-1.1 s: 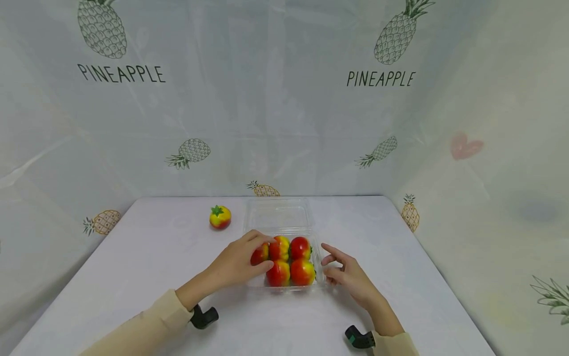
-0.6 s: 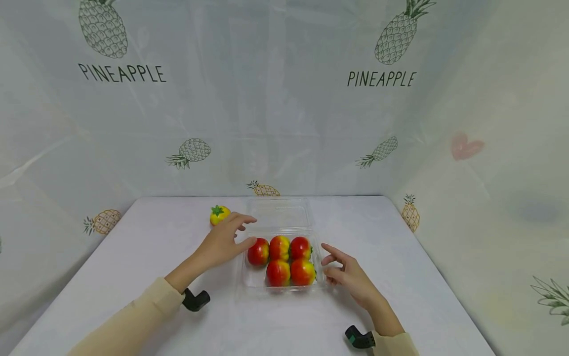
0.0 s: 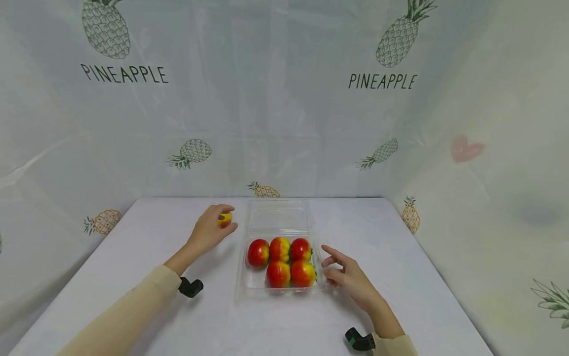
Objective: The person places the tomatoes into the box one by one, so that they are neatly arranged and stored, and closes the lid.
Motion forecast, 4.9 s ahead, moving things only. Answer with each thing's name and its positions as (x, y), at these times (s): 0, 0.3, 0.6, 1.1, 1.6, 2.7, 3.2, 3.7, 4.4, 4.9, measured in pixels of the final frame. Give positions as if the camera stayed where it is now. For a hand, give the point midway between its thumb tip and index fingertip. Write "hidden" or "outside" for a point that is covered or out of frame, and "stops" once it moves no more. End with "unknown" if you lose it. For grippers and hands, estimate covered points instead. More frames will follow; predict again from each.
red and yellow tomato: (224, 220) (221, 217) (221, 217) (220, 216) (218, 215) (225, 212) (234, 214) (244, 223) (250, 234) (254, 253)
left hand: (233, 219) (223, 216) (218, 216) (219, 217) (216, 215) (225, 211) (235, 215) (247, 224) (254, 236) (259, 255)

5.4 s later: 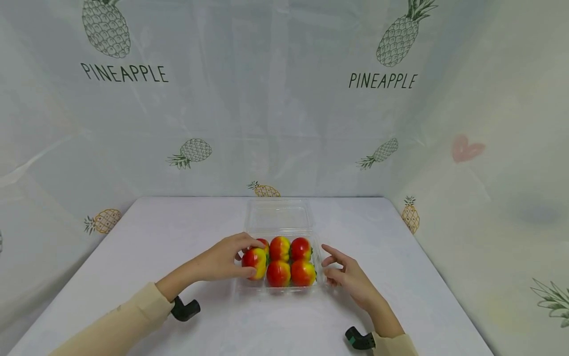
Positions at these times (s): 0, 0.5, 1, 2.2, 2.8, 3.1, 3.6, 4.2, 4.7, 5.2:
red and yellow tomato: (254, 263) (255, 267) (255, 268) (256, 271) stops
left hand: (261, 265) (263, 269) (263, 270) (262, 276) (262, 279) (262, 278) (262, 279) (262, 279) (262, 277) (261, 255)

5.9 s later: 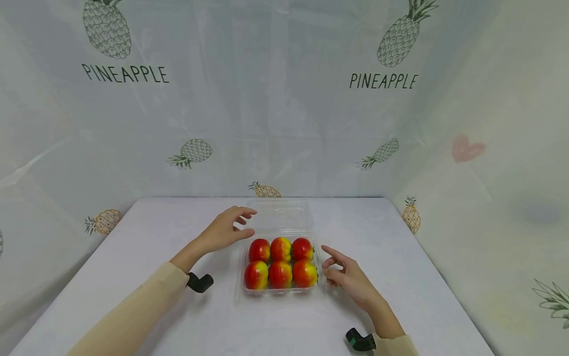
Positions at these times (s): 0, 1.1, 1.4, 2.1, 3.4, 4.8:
left hand: (255, 225) (245, 215) (246, 214) (245, 212) (245, 203) (243, 207)

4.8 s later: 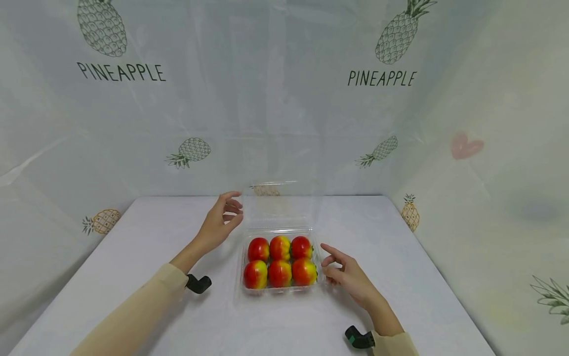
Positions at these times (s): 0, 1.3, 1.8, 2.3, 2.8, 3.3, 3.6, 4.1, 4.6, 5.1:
clear plastic box with hinged lid: (279, 238) (280, 250) (280, 256) (280, 258) stops
left hand: (241, 206) (236, 239) (234, 245) (235, 254) (239, 262) stops

